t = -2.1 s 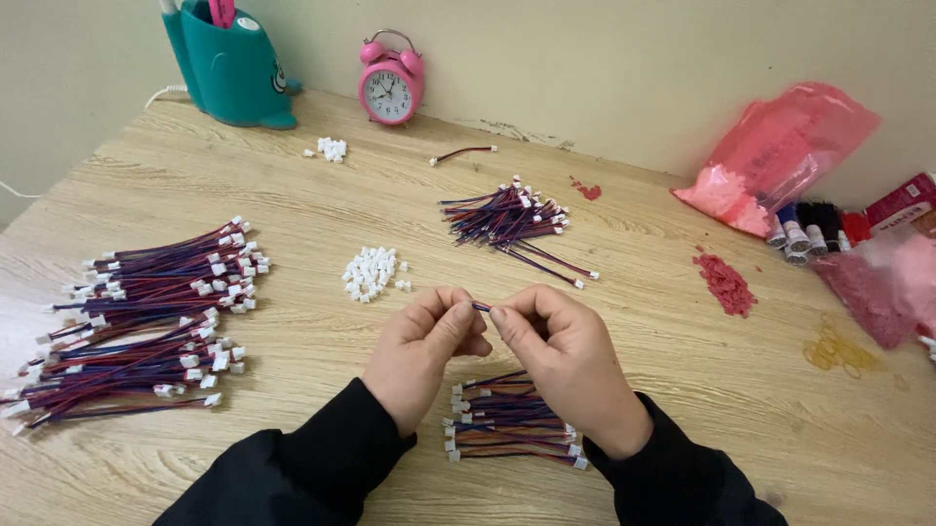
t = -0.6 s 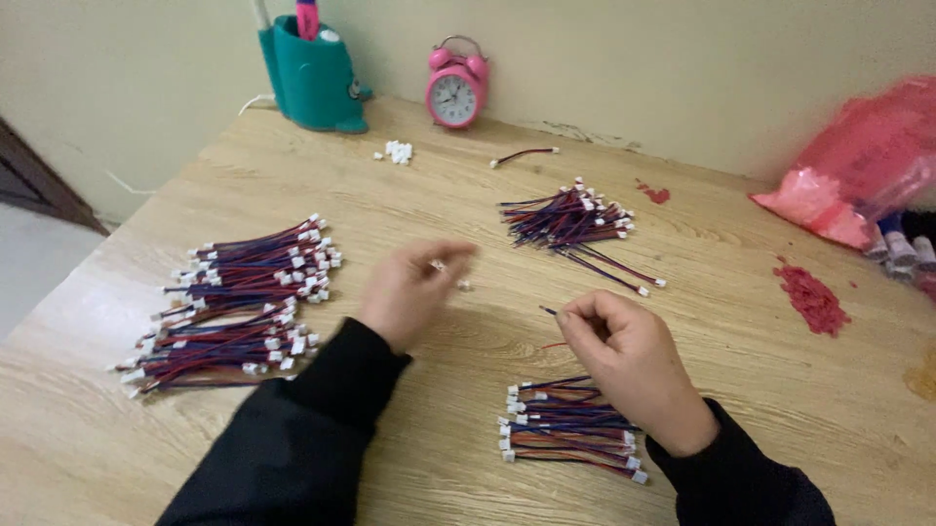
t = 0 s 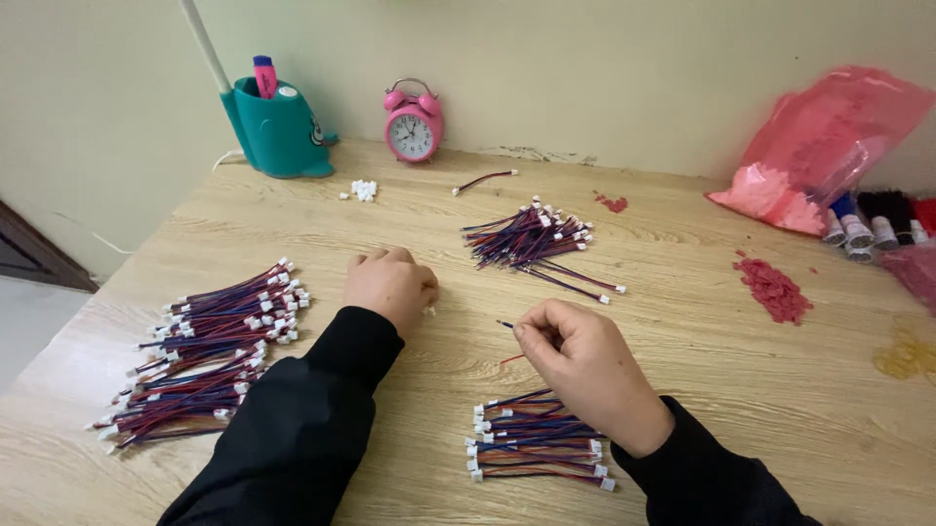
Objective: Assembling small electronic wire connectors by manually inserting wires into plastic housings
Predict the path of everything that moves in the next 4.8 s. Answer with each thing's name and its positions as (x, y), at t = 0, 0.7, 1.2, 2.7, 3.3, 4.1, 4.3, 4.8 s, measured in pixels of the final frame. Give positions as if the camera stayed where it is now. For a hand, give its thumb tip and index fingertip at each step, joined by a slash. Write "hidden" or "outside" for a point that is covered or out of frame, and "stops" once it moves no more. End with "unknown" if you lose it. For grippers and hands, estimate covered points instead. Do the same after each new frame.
left hand: (431, 290)/(431, 292) (482, 337)/(486, 326) (485, 338)/(492, 326) (484, 337)/(496, 326) (487, 339)/(496, 328) (495, 345)/(502, 337) (490, 335)/(496, 319) (492, 339)/(498, 333)

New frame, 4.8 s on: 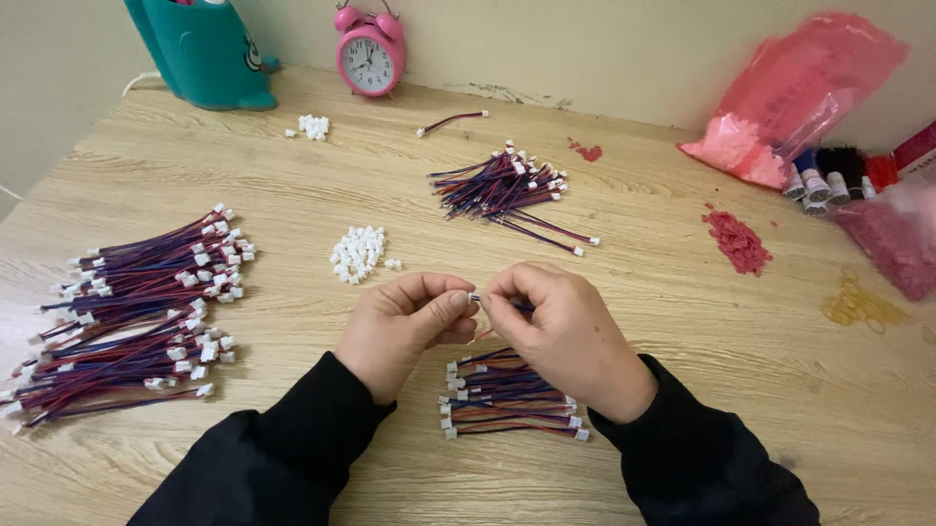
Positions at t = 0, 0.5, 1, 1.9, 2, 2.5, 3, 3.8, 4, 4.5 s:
red and blue wire pair: (518, 310) (517, 309) (506, 297) (505, 296) (505, 296) (504, 297) (505, 301) (519, 292) (503, 315) (501, 346)
red and blue wire pair: (540, 235) (540, 235) (540, 235) (540, 235) (540, 235) (540, 235) (540, 235) (540, 235) (540, 235) (571, 231)
small white connector housing: (472, 298) (474, 296) (458, 287) (460, 291) (459, 291) (460, 291) (463, 294) (456, 290) (454, 303) hidden
left hand: (464, 294)/(470, 288) (473, 295)/(476, 289) (451, 280)/(457, 279) (451, 288)/(456, 271) (450, 288)/(455, 271) (450, 289)/(455, 271) (458, 291)/(462, 277) (452, 291)/(456, 277) (451, 302)/(465, 294) (468, 306)/(474, 294)
right hand: (484, 297)/(488, 307) (484, 298)/(483, 305) (479, 297)/(474, 297) (489, 297)/(490, 300) (487, 297)/(492, 299) (487, 294)/(491, 302) (484, 298)/(487, 303) (592, 224)/(592, 224) (587, 247)/(590, 245) (596, 254)/(603, 266)

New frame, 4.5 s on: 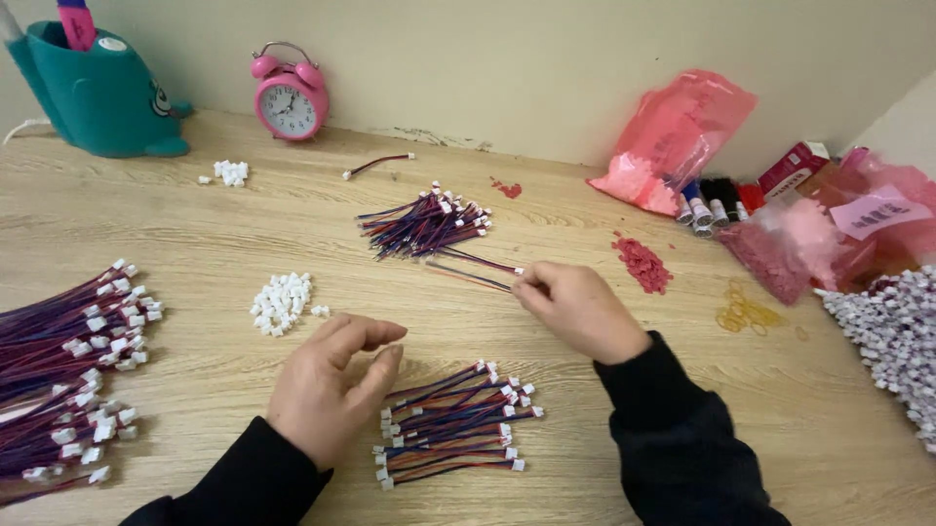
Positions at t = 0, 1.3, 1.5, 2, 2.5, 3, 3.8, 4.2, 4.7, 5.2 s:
red and blue wire pair: (475, 278) (452, 349) (455, 323) (438, 352) (451, 337) (448, 336) (416, 359) (446, 363) (452, 370) (457, 371)
left hand: (395, 350)/(400, 337) (443, 345)/(445, 358) (401, 326)/(400, 343) (426, 342)/(427, 359) (428, 332)/(428, 333) (424, 324)/(423, 338) (424, 336)/(425, 346) (312, 311)/(317, 297) (337, 306)/(336, 307) (437, 356)/(427, 347)
right hand: (517, 288)/(525, 298) (480, 334)/(485, 336) (526, 303)/(521, 303) (437, 343)/(440, 355) (454, 330)/(458, 345) (450, 327)/(454, 344) (452, 340)/(449, 340) (447, 340)/(452, 352) (447, 345)/(449, 358) (434, 345)/(438, 360)

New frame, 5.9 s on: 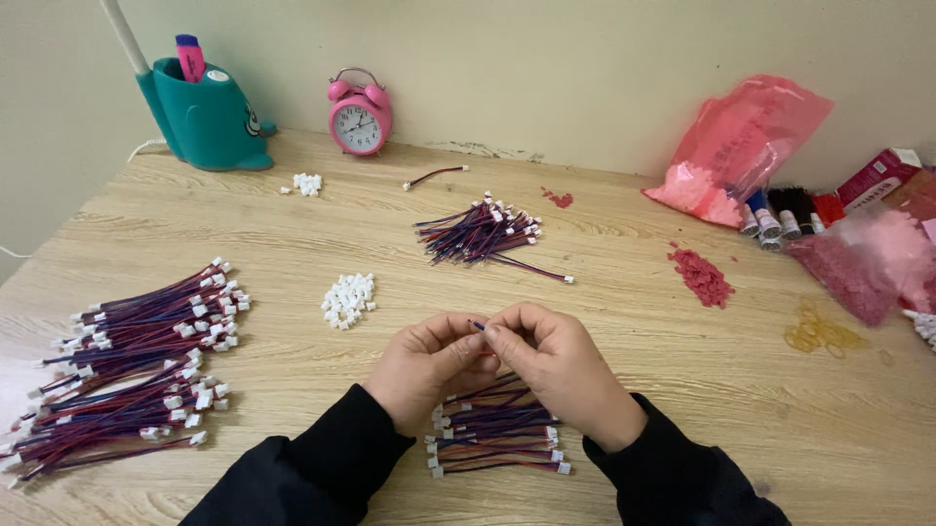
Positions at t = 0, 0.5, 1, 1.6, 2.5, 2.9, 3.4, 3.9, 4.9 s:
left hand: (480, 341)/(484, 334) (478, 338)/(476, 329) (462, 319)/(475, 311) (470, 325)/(477, 316) (477, 328)/(484, 327) (474, 327)/(482, 323) (466, 323)/(476, 316) (468, 327)/(477, 319) (472, 330)/(480, 320)
right hand: (487, 332)/(483, 342) (496, 325)/(499, 341) (501, 334)/(497, 338) (503, 334)/(500, 340) (499, 325)/(494, 332) (500, 324)/(497, 333) (503, 332)/(501, 337) stops

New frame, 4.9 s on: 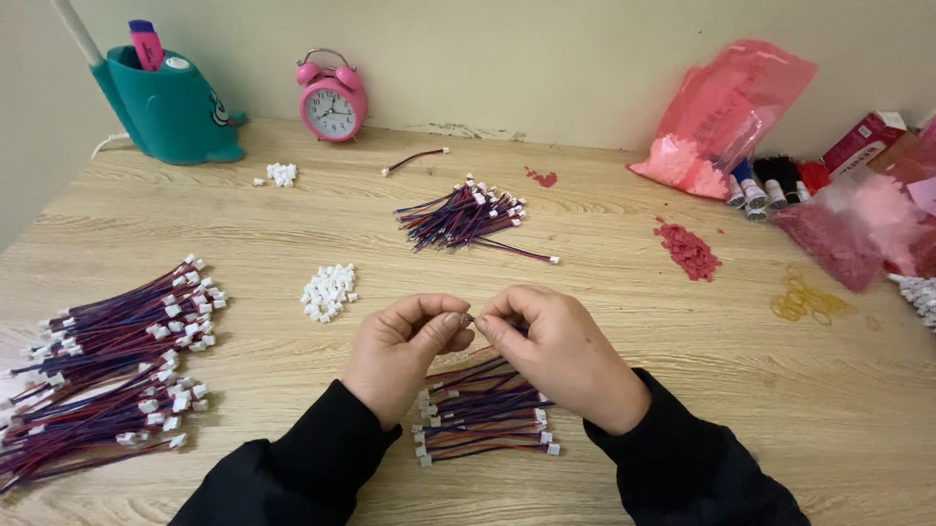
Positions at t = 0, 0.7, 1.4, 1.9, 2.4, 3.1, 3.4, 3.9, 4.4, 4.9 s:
red and blue wire pair: (509, 332) (508, 333) (509, 333) (505, 320) (498, 328) (500, 327) (499, 334) (498, 334) (485, 322) (480, 314)
small white connector housing: (467, 319) (470, 317) (472, 323) (458, 311) (464, 315) (462, 312) (462, 317) (464, 318) (446, 304) (442, 303)
left hand: (456, 316)/(463, 306) (465, 319)/(467, 303) (464, 322)/(470, 309) (449, 310)/(458, 306) (453, 312)/(457, 314) (453, 309)/(462, 304) (452, 310)/(466, 309) (455, 311)/(469, 309) (437, 303)/(446, 297) (431, 303)/(441, 296)
right hand: (482, 320)/(482, 328) (487, 326)/(482, 329) (481, 324)/(478, 332) (481, 317)/(472, 314) (477, 320)/(493, 329) (477, 314)/(481, 325) (482, 322)/(487, 337) (481, 320)/(485, 336) (470, 320)/(478, 318) (457, 340)/(465, 333)

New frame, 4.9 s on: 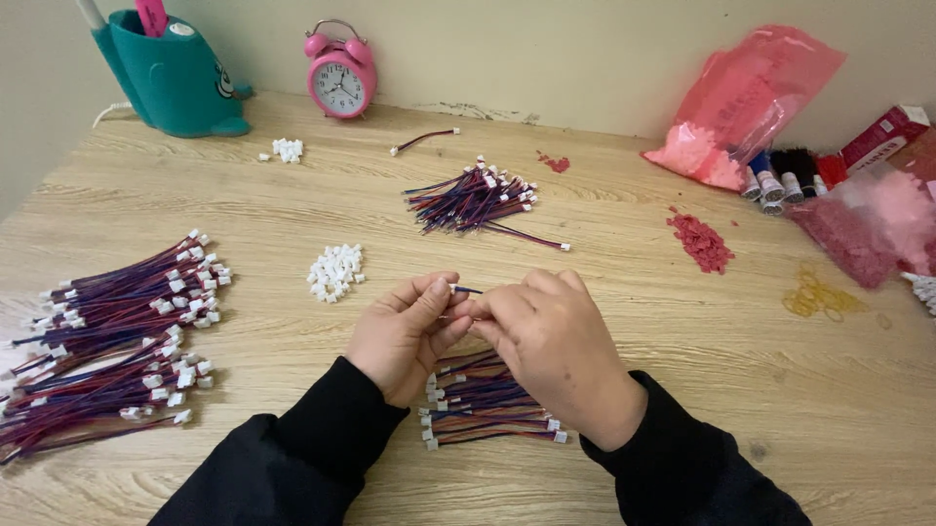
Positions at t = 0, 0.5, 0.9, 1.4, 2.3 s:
left hand: (441, 287)/(451, 281) (448, 291)/(459, 284) (453, 293)/(466, 287) stops
right hand: (469, 326)/(477, 319) (480, 329)/(503, 331) (498, 306)/(510, 317) (497, 297)/(510, 314) (495, 294)/(500, 301)

